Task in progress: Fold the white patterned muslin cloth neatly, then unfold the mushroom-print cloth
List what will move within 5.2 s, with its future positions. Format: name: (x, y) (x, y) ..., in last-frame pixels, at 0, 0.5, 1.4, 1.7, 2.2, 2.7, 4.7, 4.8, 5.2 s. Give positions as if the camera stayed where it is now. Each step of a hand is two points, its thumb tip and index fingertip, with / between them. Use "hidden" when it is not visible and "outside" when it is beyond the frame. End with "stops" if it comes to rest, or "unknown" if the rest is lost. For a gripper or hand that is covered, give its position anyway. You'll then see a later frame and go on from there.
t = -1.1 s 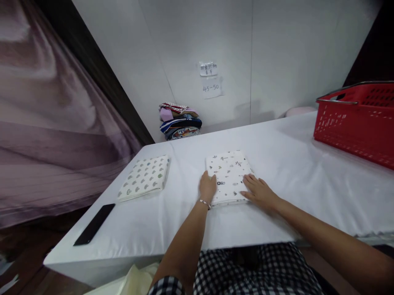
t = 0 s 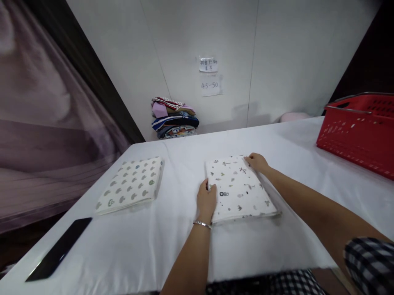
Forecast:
white patterned muslin cloth: (239, 188) (239, 189) (239, 189) (236, 188) (236, 188) (244, 185) (247, 186) (248, 189) (250, 191)
left hand: (214, 185)/(209, 179) (214, 186)/(209, 179) (214, 186)/(210, 180) (214, 187)/(210, 180) (213, 187)/(210, 180) (218, 192)/(216, 184) (235, 191)/(232, 190) stops
right hand: (246, 158)/(248, 161) (247, 160)/(248, 162) (234, 169)/(232, 164) (233, 179)/(233, 172) (258, 190)/(260, 179) (272, 175)/(268, 168) (254, 172)/(257, 168) (258, 174)/(259, 174) (264, 179)/(264, 174)

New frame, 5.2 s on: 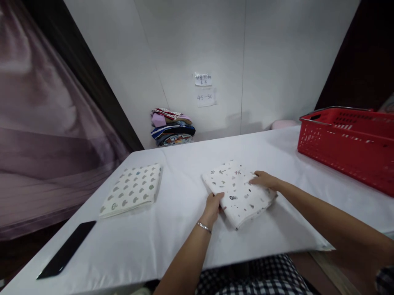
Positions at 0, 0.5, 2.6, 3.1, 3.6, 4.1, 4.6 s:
cream mushroom-print cloth: (133, 188) (133, 188) (133, 188) (133, 188) (210, 192) (219, 196) (236, 217)
left hand: (224, 193)/(222, 192) (242, 192)/(240, 189) (202, 188)/(203, 182) (146, 194)/(143, 192) (224, 217)/(221, 211) (196, 189)/(193, 187) (246, 214)/(251, 207)
right hand: (250, 181)/(251, 177) (242, 205)/(242, 189) (290, 214)/(283, 213) unknown

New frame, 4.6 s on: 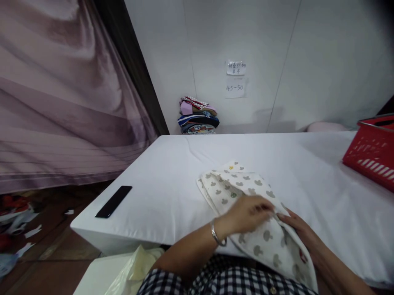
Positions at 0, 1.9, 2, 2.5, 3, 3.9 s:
cream mushroom-print cloth: (255, 215) (246, 184) (247, 183) (243, 184) (242, 181) (244, 171)
left hand: (270, 215)/(275, 210) (197, 182)/(193, 178) (200, 187)/(198, 180) (203, 195)/(210, 189) (199, 182)/(205, 182) (203, 175)/(201, 173)

